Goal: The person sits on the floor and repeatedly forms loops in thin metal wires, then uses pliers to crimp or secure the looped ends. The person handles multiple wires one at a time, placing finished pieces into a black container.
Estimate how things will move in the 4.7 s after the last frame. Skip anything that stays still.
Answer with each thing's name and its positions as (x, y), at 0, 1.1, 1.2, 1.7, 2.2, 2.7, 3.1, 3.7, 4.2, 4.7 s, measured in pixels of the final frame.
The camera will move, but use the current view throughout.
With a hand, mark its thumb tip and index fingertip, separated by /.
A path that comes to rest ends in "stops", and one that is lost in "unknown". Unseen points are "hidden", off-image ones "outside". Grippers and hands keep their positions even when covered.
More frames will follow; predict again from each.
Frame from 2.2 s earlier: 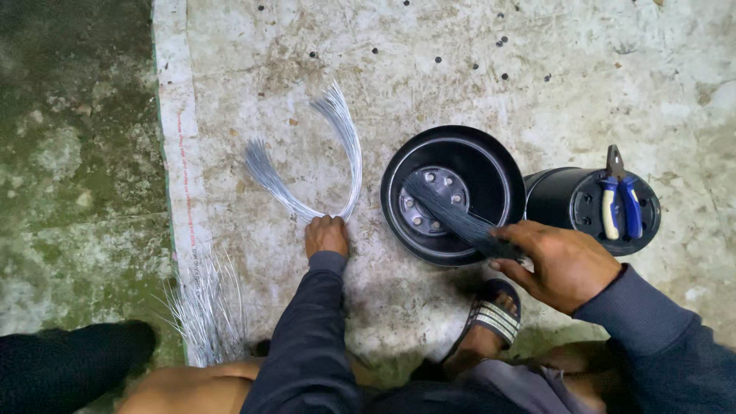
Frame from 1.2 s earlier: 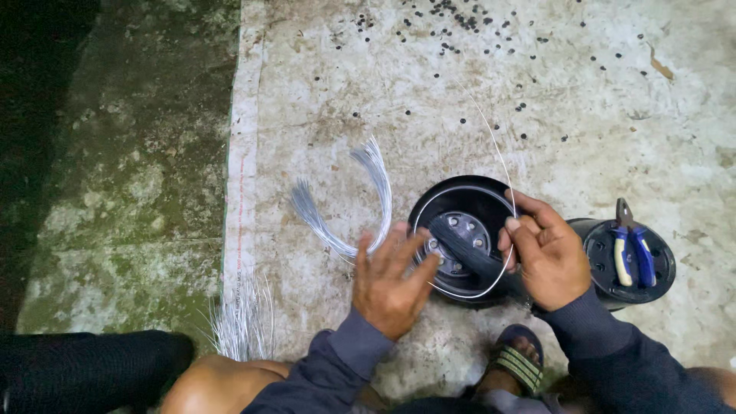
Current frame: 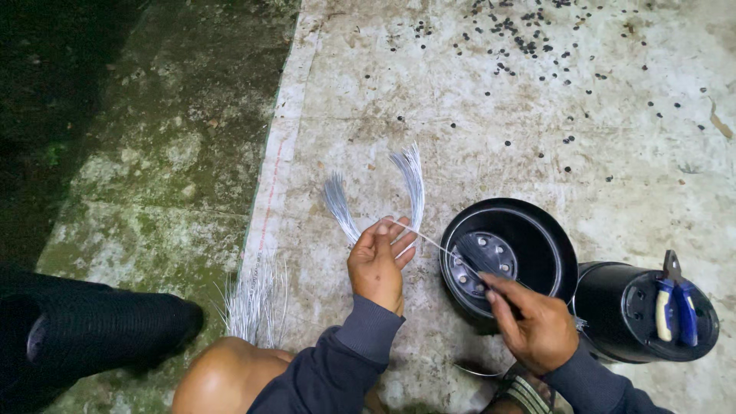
thin silver wire: (435, 244) (490, 281) (490, 281) (489, 280) (484, 282) (451, 295) (444, 290) (458, 284) (465, 286) (497, 277)
left hand: (382, 227)/(392, 219) (483, 288)/(485, 278) (484, 289)/(487, 281) (479, 290)/(481, 281) (475, 290)/(476, 282) (450, 267)/(462, 265) (421, 245)/(433, 243) (337, 214)/(349, 213) (334, 215)/(346, 218) (477, 303)/(473, 283)
right hand: (492, 295)/(487, 274) (500, 285)/(494, 278) (502, 285)/(500, 271) (500, 282)/(504, 265) (493, 286)/(497, 269) (454, 319)/(451, 304) (460, 317)/(456, 313) (540, 318)/(548, 313) (551, 321)/(558, 316) (531, 300)/(532, 301)

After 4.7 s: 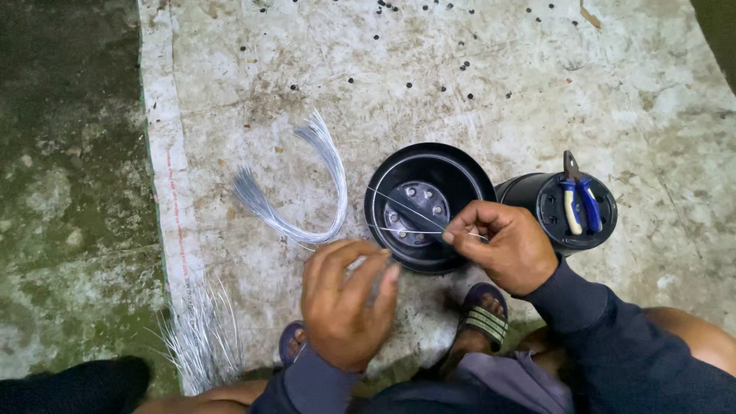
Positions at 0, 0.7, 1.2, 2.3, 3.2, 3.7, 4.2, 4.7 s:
thin silver wire: (414, 227) (412, 256) (412, 259) (416, 281) (417, 278) (420, 275) (407, 294) (409, 272)
left hand: (388, 265)/(377, 247) (404, 261)/(406, 258) (403, 262)/(404, 258) (409, 280)/(401, 282) (406, 280)/(401, 282) (410, 280)/(406, 282) (401, 300)/(408, 312) (398, 286)/(398, 266)
right hand: (450, 239)/(452, 239) (426, 264)/(420, 267) (427, 259)/(423, 264) (434, 275)/(433, 287) (435, 275)/(428, 279) (427, 282)/(425, 283) (425, 332)/(414, 306) (429, 276)/(429, 271)

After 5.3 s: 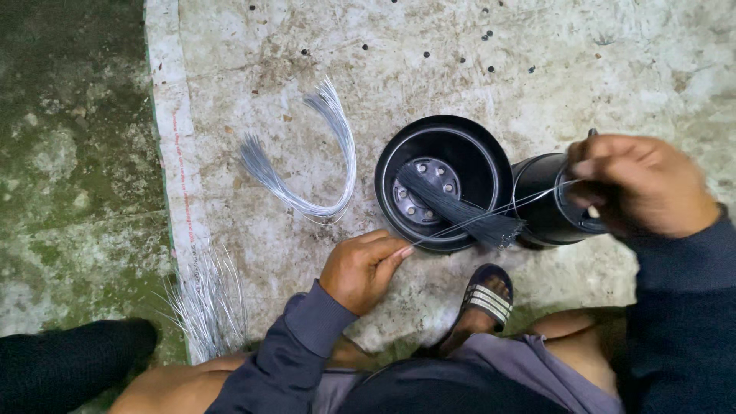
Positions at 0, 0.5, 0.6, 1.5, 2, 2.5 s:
thin silver wire: (489, 214) (500, 183) (478, 213) (446, 199) (430, 199) (399, 186)
left hand: (403, 253)/(405, 250) (407, 237)/(402, 209) (439, 244)/(433, 207) (427, 230)/(435, 218) (407, 223)/(419, 221) (391, 215)/(404, 212)
right hand: (590, 167)/(602, 189) (610, 163)/(602, 170) (529, 207)/(523, 212) (478, 175)/(468, 180) (470, 216)/(468, 205) (508, 175)/(504, 166)

